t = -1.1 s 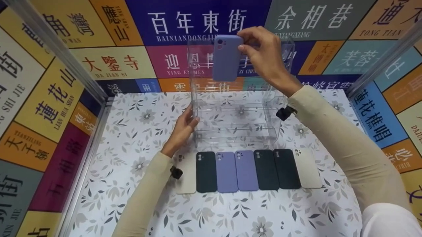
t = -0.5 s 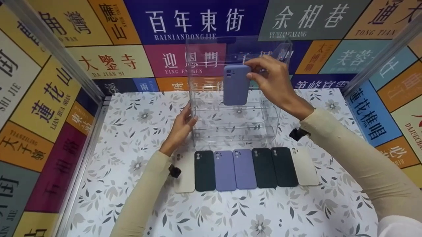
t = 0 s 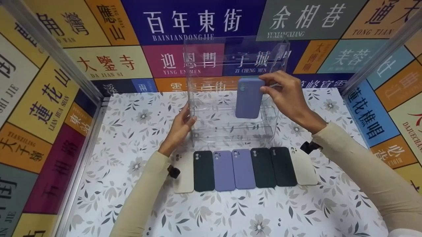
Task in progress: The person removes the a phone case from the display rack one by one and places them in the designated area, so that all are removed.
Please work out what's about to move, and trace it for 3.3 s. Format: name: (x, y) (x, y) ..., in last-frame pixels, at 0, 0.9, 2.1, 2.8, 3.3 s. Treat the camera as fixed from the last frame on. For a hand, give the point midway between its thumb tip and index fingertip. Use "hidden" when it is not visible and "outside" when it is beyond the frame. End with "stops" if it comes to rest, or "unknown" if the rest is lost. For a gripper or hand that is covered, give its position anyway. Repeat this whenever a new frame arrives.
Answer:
purple phone case: (249, 98) (267, 125) (310, 145) (323, 160) (324, 164)
right hand: (263, 81) (279, 107) (325, 126) (330, 138) (329, 143)

